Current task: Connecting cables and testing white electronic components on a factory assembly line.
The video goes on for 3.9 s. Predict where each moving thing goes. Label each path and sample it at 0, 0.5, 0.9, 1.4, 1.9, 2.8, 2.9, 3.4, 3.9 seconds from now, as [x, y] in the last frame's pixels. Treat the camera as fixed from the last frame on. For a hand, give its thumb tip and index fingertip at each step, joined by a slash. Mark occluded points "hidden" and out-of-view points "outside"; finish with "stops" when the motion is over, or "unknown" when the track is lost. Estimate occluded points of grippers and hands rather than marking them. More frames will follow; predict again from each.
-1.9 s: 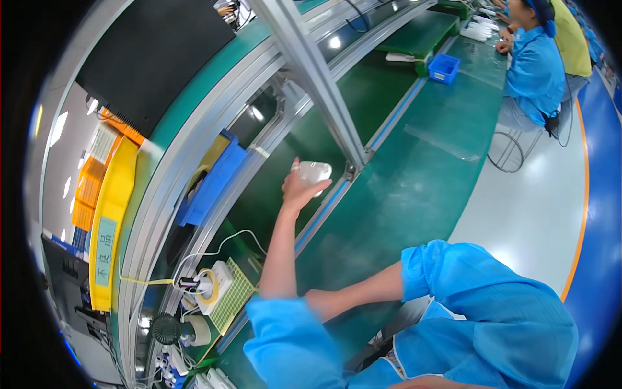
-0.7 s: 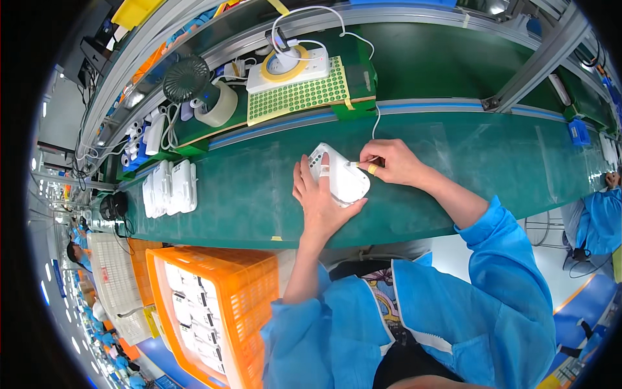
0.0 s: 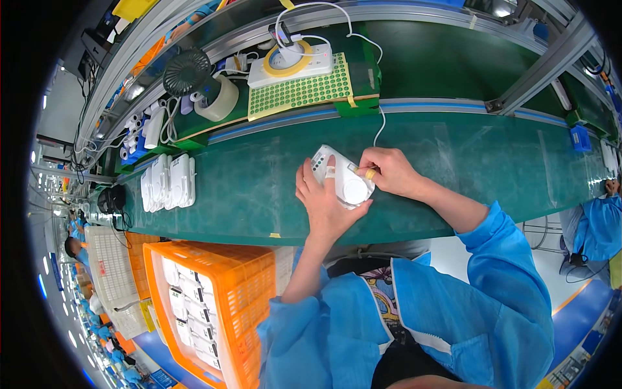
left hand: [364, 201]/[334, 158] [356, 200]/[336, 158] [289, 110]/[289, 97] [289, 110]/[289, 102] [291, 116]/[287, 111] [316, 151]/[314, 149] [315, 151]/[314, 147] [345, 182]/[337, 161] [345, 180]/[336, 159]
right hand: [361, 173]/[367, 169] [360, 175]/[366, 170] [358, 176]/[365, 171] [357, 174]/[363, 170] [356, 174]/[362, 171] [358, 174]/[363, 170] [358, 174]/[363, 170] [358, 177]/[363, 171] [359, 194]/[352, 164]

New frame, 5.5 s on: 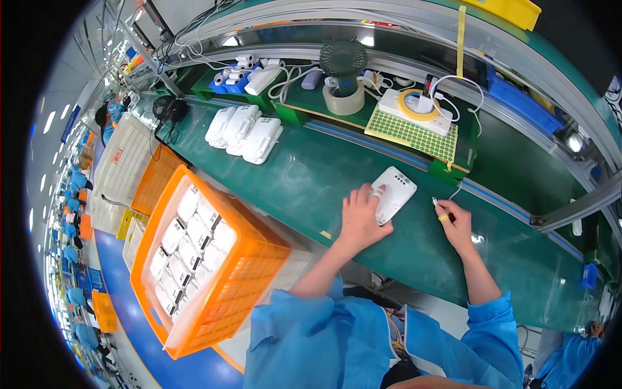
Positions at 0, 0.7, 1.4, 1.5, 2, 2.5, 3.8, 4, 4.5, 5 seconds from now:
white power bank: [391, 194] [262, 126] [261, 131] [263, 130] [264, 128] [264, 130] [307, 159] [305, 157] [305, 161] [310, 164]
left hand: [386, 221]/[380, 187] [266, 137]/[249, 123] [277, 144]/[259, 131] [279, 143]/[261, 129] [271, 130]/[260, 115] [272, 136]/[263, 121] [309, 171]/[299, 153] [308, 170]/[297, 153] [307, 170]/[299, 153] [317, 177]/[309, 160]
right hand: [437, 209]/[438, 204] [430, 213]/[431, 207] [430, 214]/[432, 206] [430, 214]/[432, 206] [430, 215]/[432, 206] [429, 215]/[431, 207] [415, 210]/[417, 204] [414, 210]/[416, 205] [415, 213]/[416, 207] [427, 217]/[427, 210]

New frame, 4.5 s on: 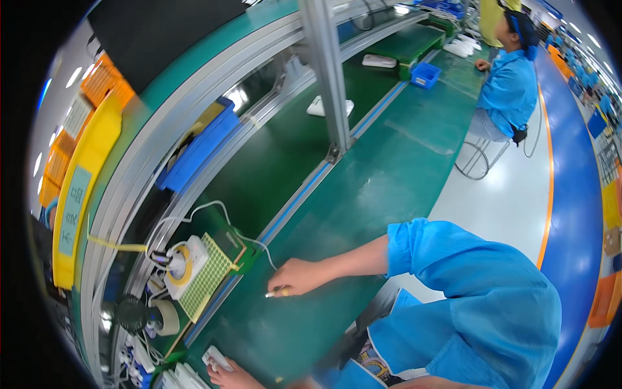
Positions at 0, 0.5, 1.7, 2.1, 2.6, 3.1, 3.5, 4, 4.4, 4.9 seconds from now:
white power bank: [217, 361] [219, 362] [220, 364] [220, 364] [220, 364] [188, 378] [183, 377] [192, 382] stops
white power bank: [327, 107] [327, 107] [327, 107] [327, 107] [327, 107] [327, 107] [327, 107] [327, 107] [298, 139] [285, 143]
white charging cable: [255, 241] [266, 245] [263, 244] [263, 244] [262, 243] [266, 243] [269, 245] [243, 240] [242, 241] [246, 236]
left hand: [226, 360]/[210, 361] [232, 358]/[216, 358] [231, 356]/[214, 357] [231, 356]/[214, 357] [231, 356]/[214, 356] [199, 369]/[185, 372] [178, 369]/[170, 371] [313, 183]/[300, 157] [320, 153]/[303, 132] [285, 151]/[279, 154]
right hand: [279, 299]/[274, 294] [286, 288]/[280, 285] [286, 286]/[278, 283] [286, 287]/[279, 283] [285, 286]/[279, 283] [289, 284]/[281, 280] [283, 293]/[276, 289] [280, 296]/[275, 291] [285, 293]/[266, 278] [286, 295]/[277, 289]

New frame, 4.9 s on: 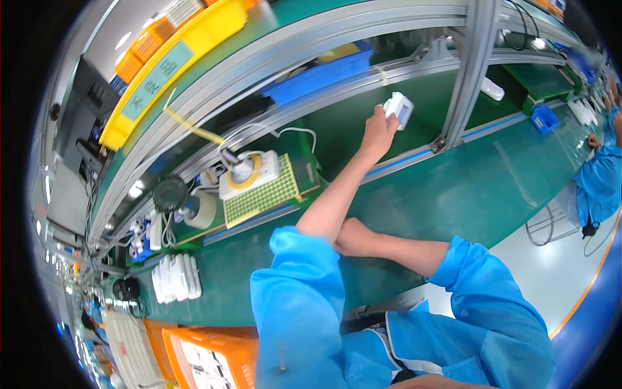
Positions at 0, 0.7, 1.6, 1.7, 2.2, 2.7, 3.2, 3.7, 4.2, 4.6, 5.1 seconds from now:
white power bank: [398, 111] [304, 257] [311, 253] stops
white charging cable: [320, 175] [328, 189] [337, 188] [337, 189] [335, 193] stops
left hand: [395, 118]/[387, 117] [322, 282]/[308, 263] [338, 271]/[311, 254] [338, 271]/[311, 255] [338, 270]/[312, 255] [315, 258]/[302, 251] [261, 210]/[258, 204] [260, 213]/[257, 210] [289, 237]/[287, 236] [281, 240]/[279, 233] [312, 259]/[299, 247]
right hand: [326, 246]/[321, 236] [325, 229]/[327, 226] [334, 238]/[339, 232] [333, 238]/[341, 233] [333, 244]/[338, 239] [332, 242]/[337, 237] [330, 244]/[335, 238] [329, 245]/[334, 239] [329, 245]/[334, 238] [329, 245]/[334, 239] [336, 259]/[328, 241]

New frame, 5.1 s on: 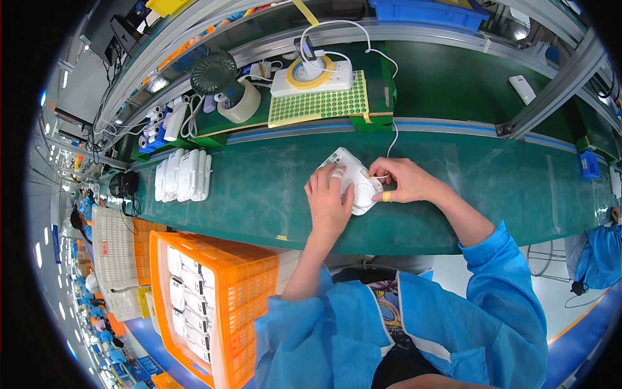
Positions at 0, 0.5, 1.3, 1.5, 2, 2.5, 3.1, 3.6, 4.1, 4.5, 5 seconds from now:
left hand: [350, 188]/[343, 171] [345, 180]/[335, 159] [357, 179]/[335, 156] stops
right hand: [376, 197]/[374, 175] [372, 203]/[361, 169] [376, 173]/[374, 166] [385, 156]/[383, 154] [382, 162]/[379, 159] stops

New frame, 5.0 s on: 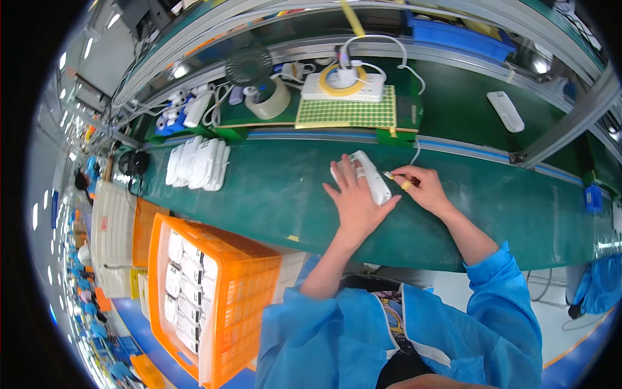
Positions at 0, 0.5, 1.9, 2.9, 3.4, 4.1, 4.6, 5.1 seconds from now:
white power bank: [365, 179] [319, 181] [224, 162] stops
white power bank: [505, 111] [505, 111] [505, 111] [471, 138] [370, 186] stops
white charging cable: [418, 145] [420, 144] [407, 117] [421, 94] [418, 143] stops
left hand: [393, 198]/[356, 162] [332, 200]/[316, 170] [493, 155]/[496, 127] [439, 141]/[440, 124] [371, 218]/[370, 191] [380, 222]/[375, 196] stops
right hand: [396, 179]/[394, 173] [401, 178]/[398, 172] [385, 188]/[386, 173] [391, 189]/[391, 181] [394, 180]/[394, 176] [393, 190]/[403, 190] [390, 194]/[399, 193] [390, 194]/[395, 191]

